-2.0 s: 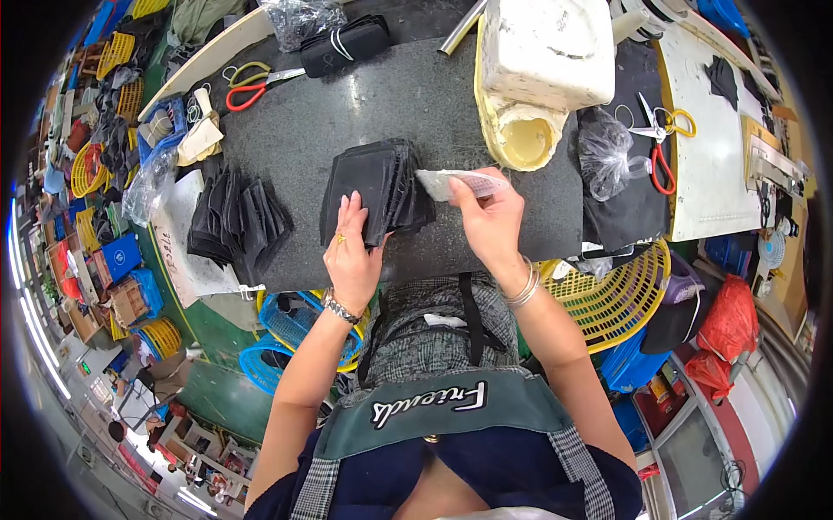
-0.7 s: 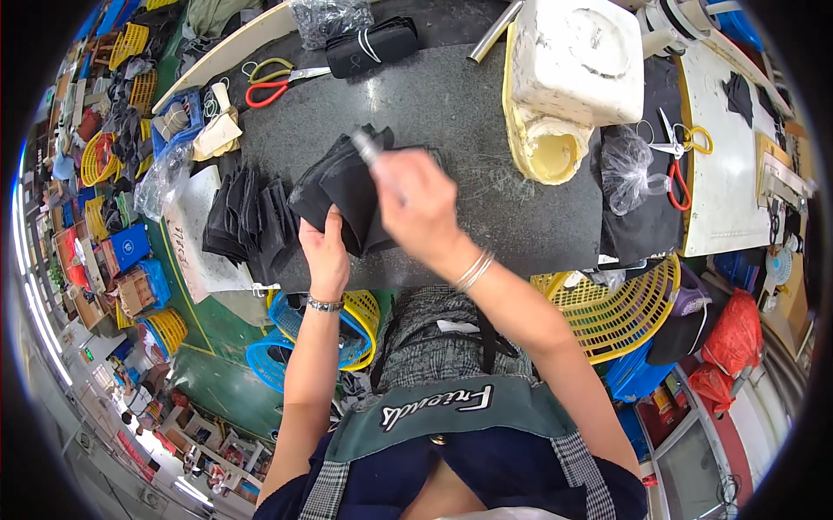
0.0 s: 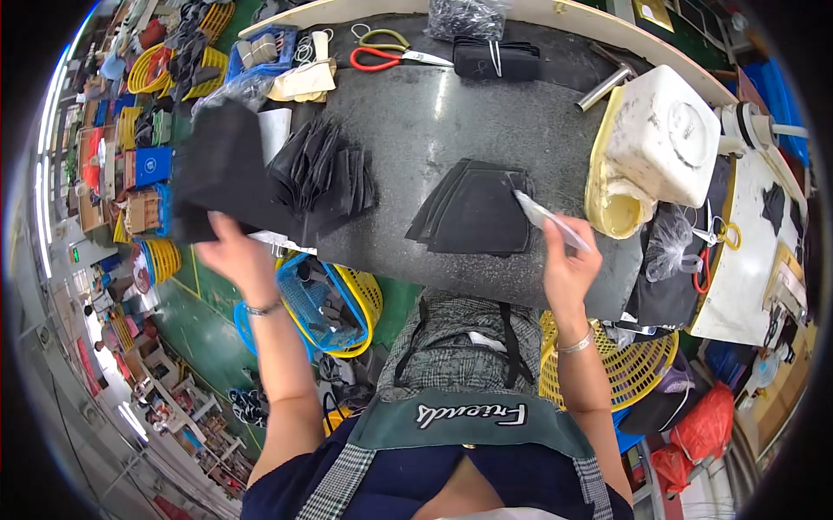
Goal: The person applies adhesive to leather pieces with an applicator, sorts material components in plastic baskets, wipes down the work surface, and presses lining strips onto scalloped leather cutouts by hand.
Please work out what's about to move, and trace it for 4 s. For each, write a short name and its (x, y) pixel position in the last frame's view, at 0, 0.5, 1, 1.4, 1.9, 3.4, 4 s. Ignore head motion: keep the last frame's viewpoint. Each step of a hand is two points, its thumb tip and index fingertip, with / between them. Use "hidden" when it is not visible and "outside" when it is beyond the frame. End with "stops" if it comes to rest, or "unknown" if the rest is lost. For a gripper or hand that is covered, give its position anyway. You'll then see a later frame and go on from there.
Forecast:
flat translucent glue applicator: (548, 220) (632, 234) (547, 240) (567, 218) (552, 189) (532, 285) (547, 214)
bunch of black leather pieces: (226, 169) (316, 165) (316, 165) hidden hidden hidden hidden
bunch of black leather pieces: (479, 211) (479, 211) (479, 211) (472, 200) (471, 199) (470, 198) (447, 184)
left hand: (231, 207)/(221, 201) (321, 208)/(312, 179) (488, 253)/(494, 233) (449, 220)/(453, 224) (451, 225)/(450, 221) (466, 229)/(456, 212) (438, 198)/(438, 190)
right hand: (548, 223)/(549, 222) (632, 240)/(638, 240) (551, 244)/(553, 241) (553, 222)/(554, 220) (551, 208)/(549, 206) (551, 281)/(552, 274) (536, 222)/(541, 218)

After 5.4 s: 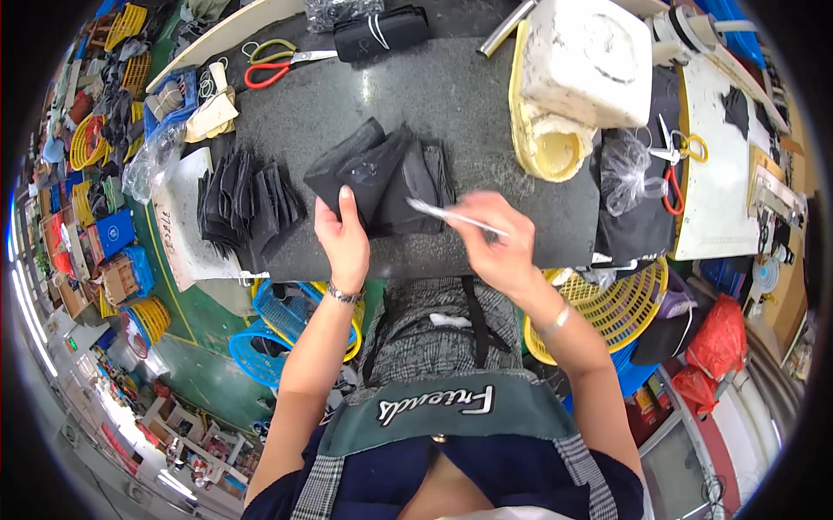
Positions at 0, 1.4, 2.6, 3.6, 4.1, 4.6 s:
flat translucent glue applicator: (453, 217) (407, 159) (448, 239) (570, 202) (479, 163) (475, 184)
bunch of black leather pieces: (355, 173) (334, 175) hidden hidden hidden hidden
left hand: (341, 192)/(343, 182) (329, 197)/(325, 182) (401, 231)/(396, 207) (382, 240)/(391, 224) (417, 231)/(423, 219) (409, 228)/(414, 218)
right hand: (443, 221)/(440, 218) (412, 166)/(413, 161) (458, 245)/(457, 243) (568, 200)/(572, 200) (483, 173)/(485, 170) (486, 187)/(487, 184)

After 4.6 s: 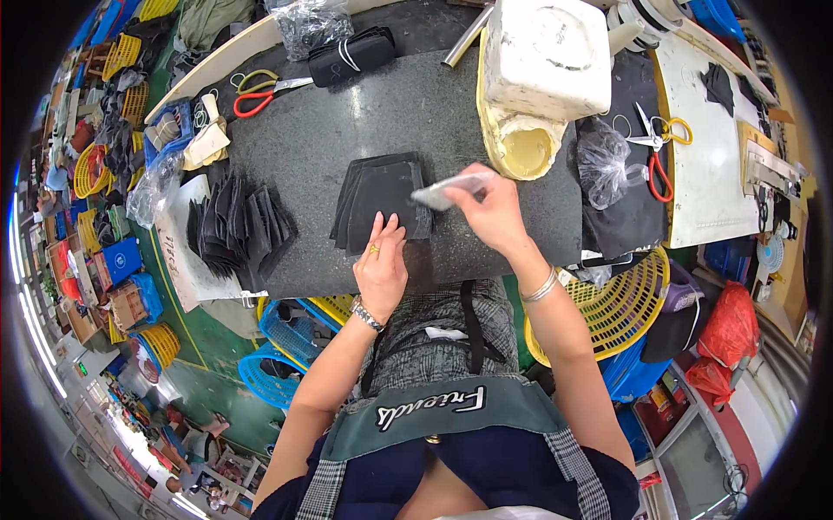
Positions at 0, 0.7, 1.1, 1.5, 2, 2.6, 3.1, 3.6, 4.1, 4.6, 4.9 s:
flat translucent glue applicator: (449, 191) (367, 225) (441, 242) (467, 212) (410, 174) (480, 236) (484, 188) (419, 204) (393, 182) (536, 175) (452, 182)
bunch of black leather pieces: (385, 199) (375, 189) (376, 199) (383, 197) (359, 197) (384, 200) (385, 198) (349, 194) (345, 195) (350, 190) (370, 194)
left hand: (392, 240)/(396, 229) (358, 227)/(355, 231) (378, 239)/(371, 235) (388, 241)/(389, 221) (347, 227)/(345, 227) (395, 246)/(387, 216) (386, 235)/(377, 214) (336, 213)/(343, 208) (336, 219)/(339, 212) (335, 212)/(341, 204) (358, 225)/(350, 217)
right hand: (460, 193)/(461, 190) (395, 218)/(395, 216) (448, 243)/(444, 239) (465, 215)/(468, 213) (408, 197)/(404, 191) (495, 243)/(491, 240) (473, 192)/(478, 189) (420, 213)/(423, 206) (396, 201)/(395, 196) (535, 177)/(538, 176) (451, 196)/(451, 196)

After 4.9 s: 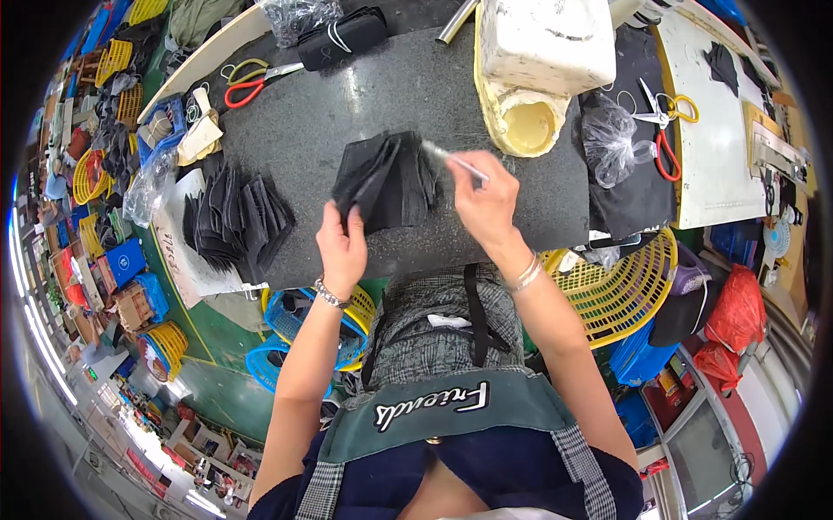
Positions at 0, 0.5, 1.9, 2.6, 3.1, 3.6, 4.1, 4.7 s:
flat translucent glue applicator: (452, 160) (510, 180) (393, 148) (550, 144) (438, 200) (457, 179) (473, 164) (371, 197)
bunch of black leather pieces: (367, 177) (375, 181) (319, 174) (182, 229) (182, 229) (182, 229) hidden hidden
bunch of black leather pieces: hidden hidden hidden (376, 181) (376, 181) (376, 181) (363, 171) (357, 171)
left hand: (355, 210)/(347, 201) (387, 226)/(378, 193) (318, 205)/(310, 192) (263, 251)/(243, 227) (391, 227)/(390, 207) (391, 215)/(384, 197) (363, 199)/(360, 186) (355, 201)/(355, 207)
right hand: (451, 174)/(451, 174) (516, 171)/(517, 169) (400, 152)/(398, 146) (550, 145)/(555, 146) (446, 191)/(445, 188) (456, 176)/(460, 174) (463, 169)/(468, 165) (386, 189)/(381, 184)

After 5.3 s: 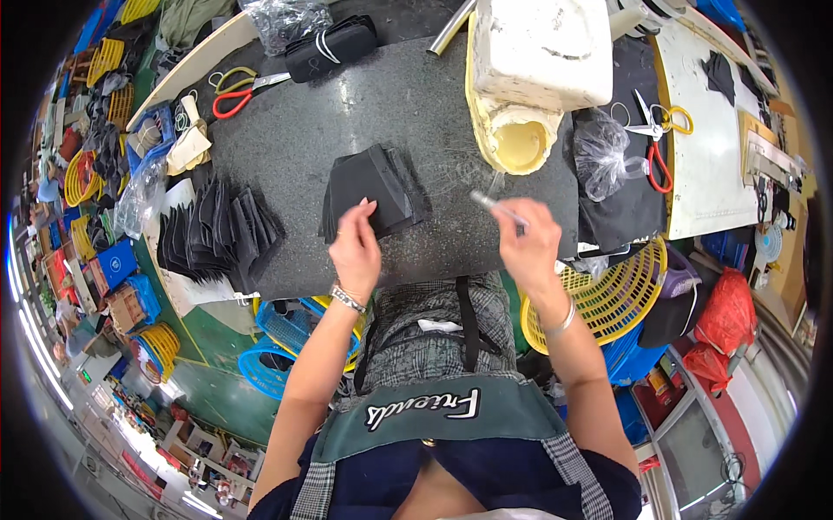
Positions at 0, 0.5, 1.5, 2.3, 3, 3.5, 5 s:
flat translucent glue applicator: (496, 209) (477, 188) (428, 222) (431, 167) (312, 200) (484, 183) (437, 188)
bunch of black leather pieces: (366, 190) (363, 185) (345, 188) (351, 183) (323, 176) (351, 188) (351, 184)
left hand: (381, 221)/(372, 202) (363, 221)/(360, 203) (339, 227)/(342, 205) (339, 216)/(336, 201) (319, 212)/(324, 205) (390, 233)/(364, 201) (338, 221)/(329, 198)
right hand: (501, 203)/(501, 199) (469, 188)/(473, 186) (443, 224)/(433, 216) (428, 168)/(432, 164) (339, 193)/(333, 190) (489, 200)/(487, 197) (426, 197)/(427, 191)

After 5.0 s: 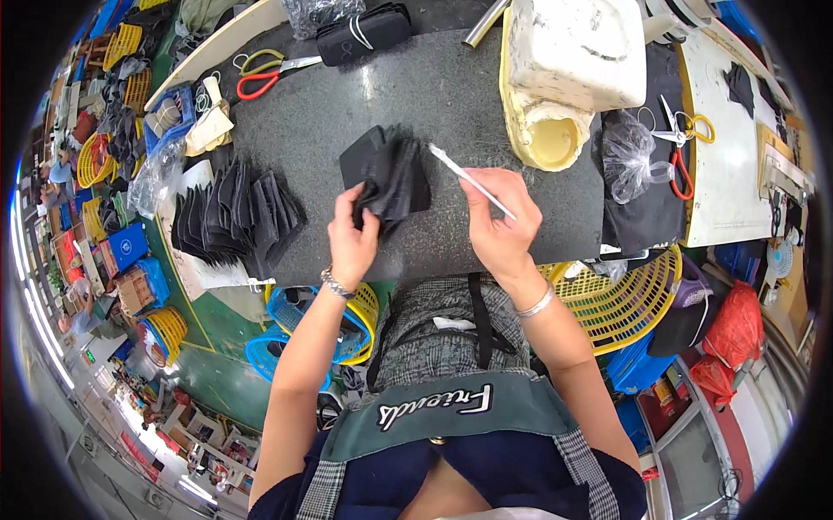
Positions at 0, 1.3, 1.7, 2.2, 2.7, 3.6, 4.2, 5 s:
flat translucent glue applicator: (469, 179) (450, 173) (490, 209) (491, 214) (485, 197) (354, 139) (338, 170) (453, 225)
bunch of black leather pieces: (377, 173) (377, 174) (385, 174) (388, 175) (376, 168) (341, 176) (354, 179) (353, 167)
left hand: (361, 210)/(354, 186) (362, 217)/(362, 186) (406, 224)/(399, 190) (409, 225)/(405, 190) (358, 205)/(352, 180) (338, 194)/(340, 181) (344, 195)/(348, 177) (343, 201)/(344, 182)
right hand: (457, 188)/(458, 181) (465, 184)/(457, 176) (490, 209)/(493, 206) (485, 211)/(490, 212) (486, 203)/(487, 201) (372, 162)/(353, 147) (346, 162)/(347, 155) (457, 224)/(454, 217)

